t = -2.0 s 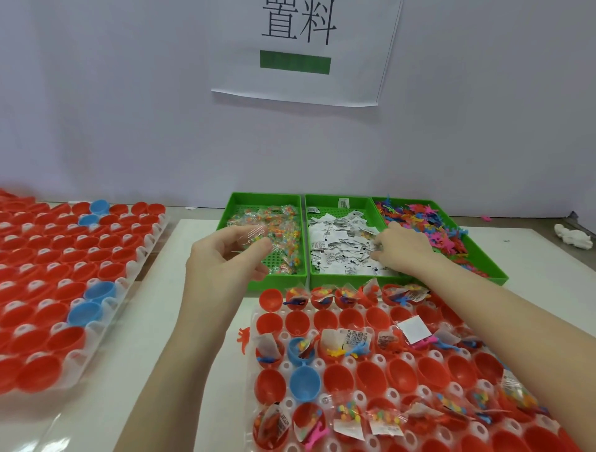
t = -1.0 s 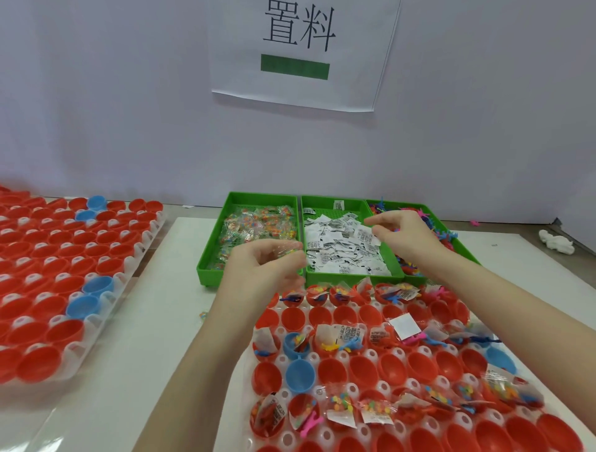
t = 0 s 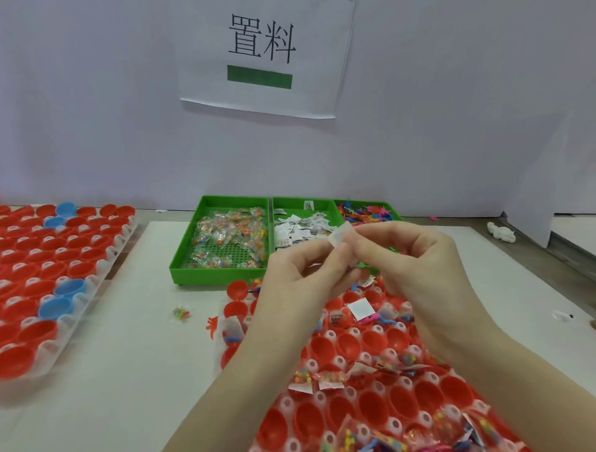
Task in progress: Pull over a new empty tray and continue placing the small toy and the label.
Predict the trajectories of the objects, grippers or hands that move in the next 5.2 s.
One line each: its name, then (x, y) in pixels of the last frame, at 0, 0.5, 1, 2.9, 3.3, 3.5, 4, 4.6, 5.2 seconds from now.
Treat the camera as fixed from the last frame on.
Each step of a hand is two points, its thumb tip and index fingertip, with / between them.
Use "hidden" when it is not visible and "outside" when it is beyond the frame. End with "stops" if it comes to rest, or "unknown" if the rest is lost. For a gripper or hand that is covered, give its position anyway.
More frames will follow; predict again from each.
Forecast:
small white paper label: (341, 234) (446, 381) outside hidden hidden hidden hidden hidden hidden
small pink toy: hidden (531, 402) outside hidden hidden hidden hidden hidden hidden
left hand: (352, 240)/(366, 259) (436, 378)/(467, 414) outside unknown
right hand: (346, 236)/(339, 233) (517, 348)/(466, 246) outside/(473, 363) unknown

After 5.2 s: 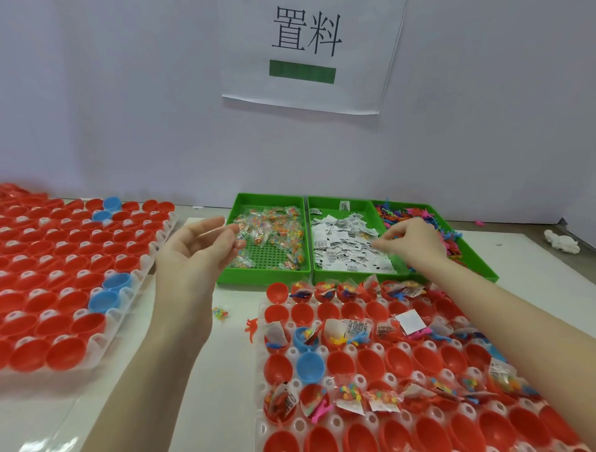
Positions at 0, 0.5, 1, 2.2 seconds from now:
clear packet of colorful beads: hidden (409, 328) outside outside
small white paper label: hidden (433, 313) (563, 428) outside
left hand: (234, 229)/(228, 215) (394, 304)/(428, 310) (554, 417)/(573, 377) outside
right hand: (366, 239)/(376, 244) (441, 297)/(433, 320) outside/(565, 351) outside

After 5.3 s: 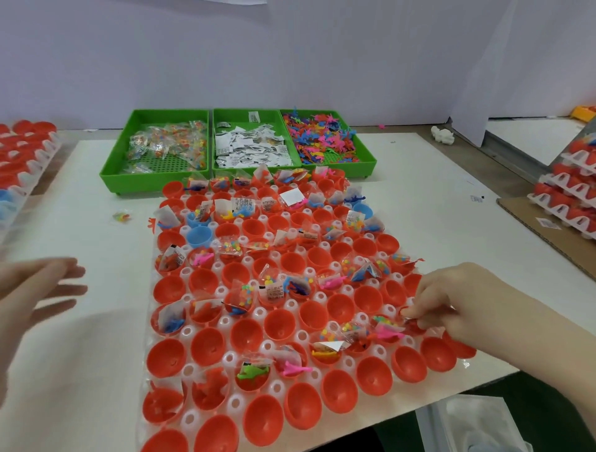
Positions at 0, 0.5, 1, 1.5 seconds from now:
clear packet of colorful beads: hidden hidden (145, 152) (134, 141)

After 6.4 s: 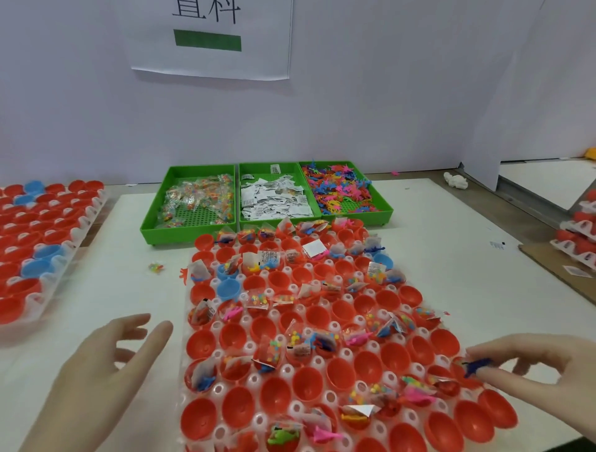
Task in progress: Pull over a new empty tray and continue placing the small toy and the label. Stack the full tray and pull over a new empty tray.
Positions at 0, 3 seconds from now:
tray of red shells with toys and labels: (317, 322) (525, 343)
small dark blue toy: (476, 366) outside
left hand: (190, 312)/(162, 314) (398, 330)/(405, 338)
right hand: (483, 388)/(466, 369) outside

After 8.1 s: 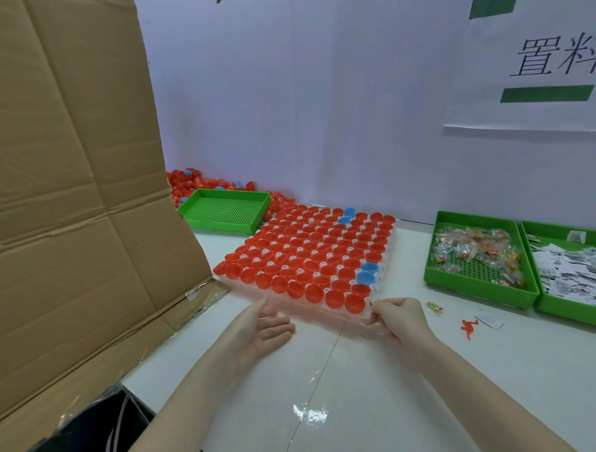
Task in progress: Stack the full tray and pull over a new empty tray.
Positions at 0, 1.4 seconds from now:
tray of empty red and blue shells: (314, 250) (320, 286)
left hand: (270, 297)/(280, 313) (207, 294)/(216, 324)
right hand: (370, 312)/(367, 321) (420, 362)/(419, 387)

